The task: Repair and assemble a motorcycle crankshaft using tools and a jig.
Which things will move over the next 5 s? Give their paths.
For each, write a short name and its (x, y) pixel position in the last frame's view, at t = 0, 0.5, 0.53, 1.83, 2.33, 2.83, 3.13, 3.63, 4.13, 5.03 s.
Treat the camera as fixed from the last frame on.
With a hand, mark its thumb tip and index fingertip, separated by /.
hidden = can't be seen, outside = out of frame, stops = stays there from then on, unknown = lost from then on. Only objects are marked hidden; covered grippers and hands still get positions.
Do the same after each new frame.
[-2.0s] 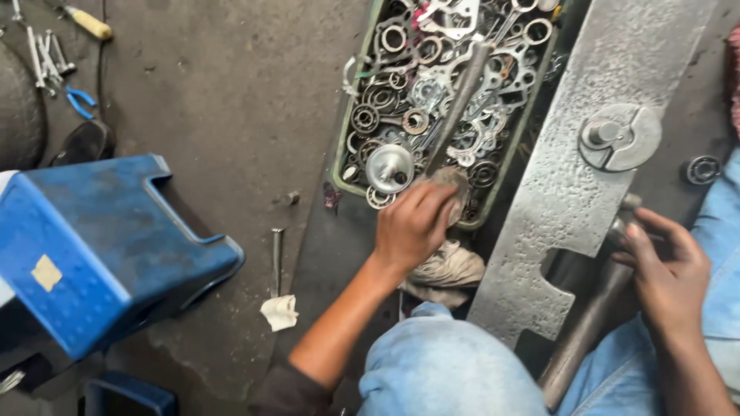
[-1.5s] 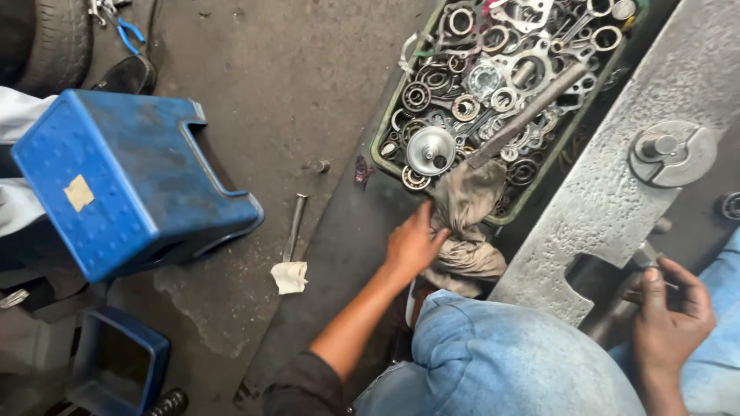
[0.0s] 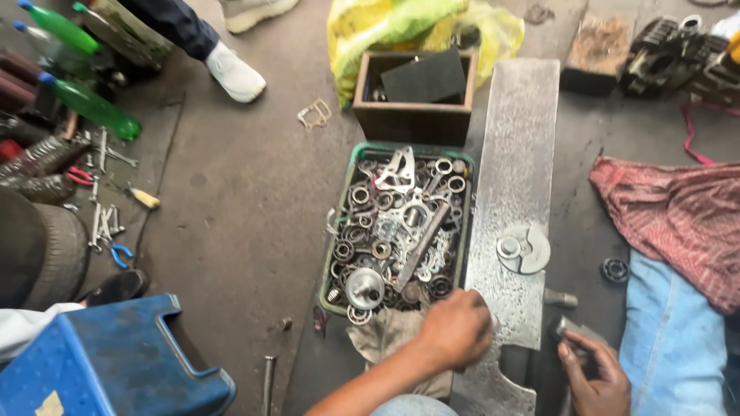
beige rag: (393, 344) (393, 344) (393, 344) (393, 344) (393, 344) (437, 367) (441, 349) (441, 349) (437, 328) (432, 349)
small needle roller bearing: hidden hidden hidden (507, 309) (485, 297) (435, 328) (410, 344) (431, 337) (389, 299) (431, 321)
red oil bottle with green cap: hidden hidden hidden outside outside (671, 341) (554, 310) (527, 291) stops
left hand: (490, 334)/(482, 325) (505, 318)/(497, 312) (505, 317)/(500, 313) (500, 304)/(511, 323) (481, 306)/(476, 290) (420, 347)/(426, 334) (418, 353)/(415, 334) (436, 351)/(437, 324) (396, 315)/(384, 283) (430, 332)/(428, 306)
right hand: (565, 347)/(572, 335) (514, 364)/(522, 338) (514, 366)/(522, 339) outside unknown

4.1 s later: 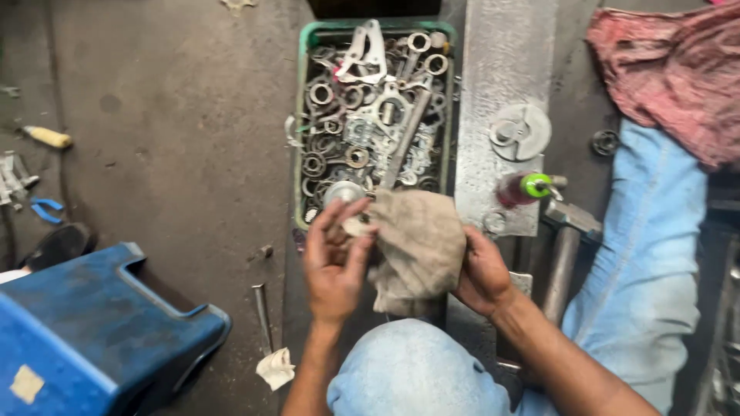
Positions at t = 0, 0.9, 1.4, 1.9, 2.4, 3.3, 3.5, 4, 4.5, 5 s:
beige rag: (416, 248) (414, 266) (428, 252) (421, 258) (407, 249) (415, 251) (411, 248) (399, 256) (411, 263) (395, 281)
small needle roller bearing: (357, 224) (408, 236) (418, 255) (418, 248) (400, 248) hidden hidden hidden hidden hidden
left hand: (368, 241)/(347, 207) (408, 251)/(403, 224) (405, 276)/(409, 256) (402, 273)/(411, 253) (395, 265)/(395, 239) (407, 262)/(403, 227) (416, 263)/(402, 254) (350, 251)/(348, 239) (394, 268)/(393, 244) (471, 160)/(475, 135)
right hand: (453, 229)/(423, 222) (439, 245)/(411, 236) (424, 279)/(397, 264) (433, 269)/(398, 252) (419, 253)/(402, 222) (417, 226)/(404, 221) (419, 225)/(405, 228) (412, 242)/(400, 226) (411, 245)/(414, 244) (427, 303)/(412, 283)

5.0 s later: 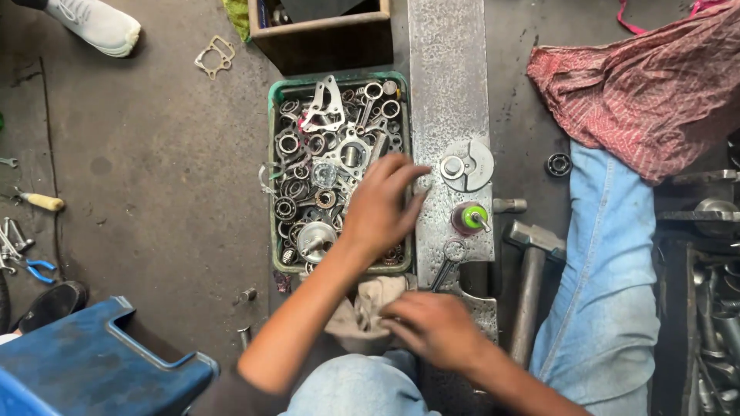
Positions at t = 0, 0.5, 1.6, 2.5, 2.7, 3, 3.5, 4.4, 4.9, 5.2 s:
red oil bottle with green cap: (469, 218) (469, 218) (515, 170) (476, 139) (473, 140) (470, 140) (466, 141) (458, 139) stops
left hand: (422, 194)/(423, 171) (461, 168)/(427, 165) (419, 172)/(434, 151) (417, 166)/(440, 152) stops
right hand: (397, 332)/(381, 313) (477, 249)/(492, 200) (519, 197)/(519, 157) (517, 136)/(503, 123) (518, 134)/(503, 124) (517, 135)/(504, 125) (523, 140)/(509, 130) (520, 139)/(511, 133) (523, 144)/(509, 131) (524, 147)/(510, 133)

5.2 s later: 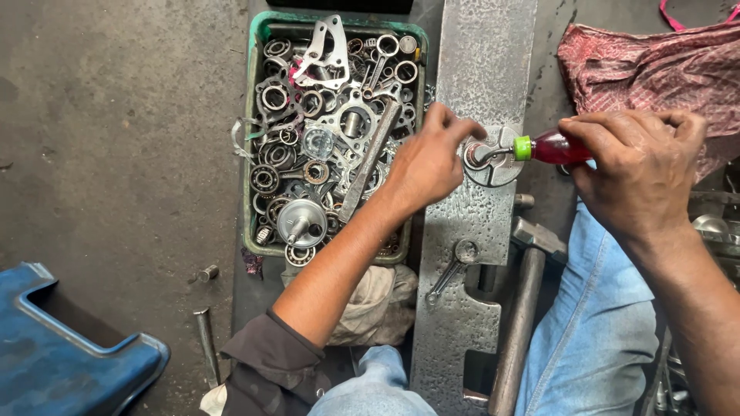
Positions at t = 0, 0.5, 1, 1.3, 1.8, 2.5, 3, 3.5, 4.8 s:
steel connecting rod: (452, 270) (452, 270) (452, 270) (452, 270) (462, 261) (489, 247) (503, 215) (509, 145) (497, 156)
red oil bottle with green cap: (555, 148) (605, 147) (583, 156) (573, 165) stops
left hand: (447, 150)/(469, 137) (455, 153)/(479, 135) (453, 150)/(477, 132) (451, 151)/(479, 134) (451, 157)/(471, 145) (472, 195)/(471, 187) (483, 187)/(484, 176) (478, 136)/(476, 130) (472, 146)/(465, 147)
right hand: (579, 149)/(570, 131) (561, 164)/(602, 135) (543, 168)/(582, 148) (552, 192)/(590, 179) (436, 289)/(470, 291) (517, 271)/(512, 256) (538, 216)/(547, 195) (544, 142)/(553, 139) (517, 156)/(540, 158)

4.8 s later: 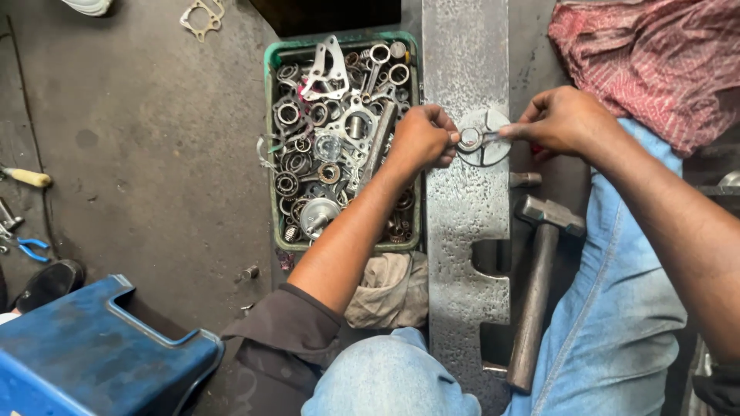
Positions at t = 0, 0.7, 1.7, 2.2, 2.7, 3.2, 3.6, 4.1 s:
round crankshaft half with pin: (483, 138) (483, 138) (483, 138) (483, 138) (483, 138) (506, 154) (521, 219) (500, 195)
steel connecting rod: (486, 138) (481, 137) (486, 139) (483, 136) (483, 134) (526, 139) (549, 195) (514, 172)
small needle roller bearing: hidden hidden hidden hidden hidden (498, 141) (518, 192) (491, 171)
left hand: (457, 130)/(450, 132) (454, 133)/(451, 134) (461, 130)/(452, 133) (461, 129)/(453, 133) (460, 129)/(453, 131) (502, 192)/(496, 139) (508, 242)/(505, 211) (497, 216)/(490, 184)
right hand: (500, 133)/(525, 133) (488, 133)/(524, 132) (482, 132)/(505, 139) (477, 128)/(507, 138) (480, 131)/(504, 130) (533, 143)/(543, 129) (557, 164)/(547, 94) (518, 185)/(519, 154)

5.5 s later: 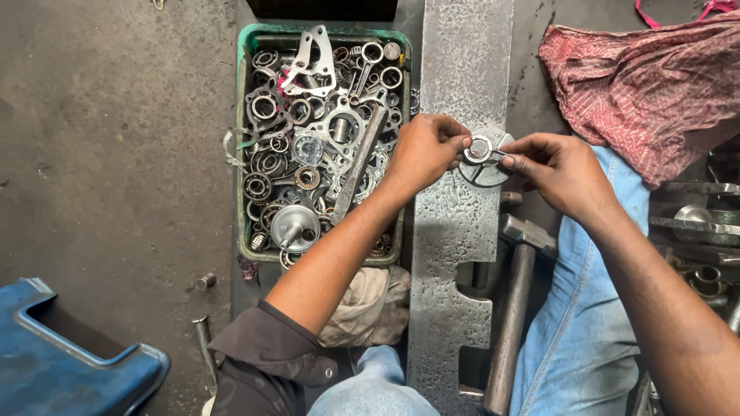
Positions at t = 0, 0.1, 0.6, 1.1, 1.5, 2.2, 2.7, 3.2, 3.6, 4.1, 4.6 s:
round crankshaft half with pin: (486, 158) (486, 158) (486, 158) (486, 158) (486, 158) (486, 158) (486, 158) (486, 158) (486, 158) (504, 174) (518, 228)
steel connecting rod: (493, 154) (493, 153) (489, 155) (487, 153) (487, 154) (490, 162) (489, 160) (484, 167) (474, 166) (511, 167) (548, 210)
left hand: (469, 139)/(468, 137) (470, 139)/(468, 138) (469, 140)/(464, 142) (466, 138)/(462, 140) (466, 140)/(461, 142) (468, 143)/(463, 146) (468, 143)/(463, 141) (465, 145)/(460, 147) (460, 143)/(452, 141) (474, 152)/(469, 146) (514, 249)/(501, 228)
right hand: (507, 161)/(503, 151) (507, 160)/(503, 153) (501, 157)/(520, 141) (497, 160)/(509, 146) (497, 162)/(510, 148) (499, 170)/(515, 164) (495, 173)/(522, 174) (492, 177)/(518, 176) (491, 175)/(517, 171) (516, 168)/(519, 156) (544, 233)/(552, 173)

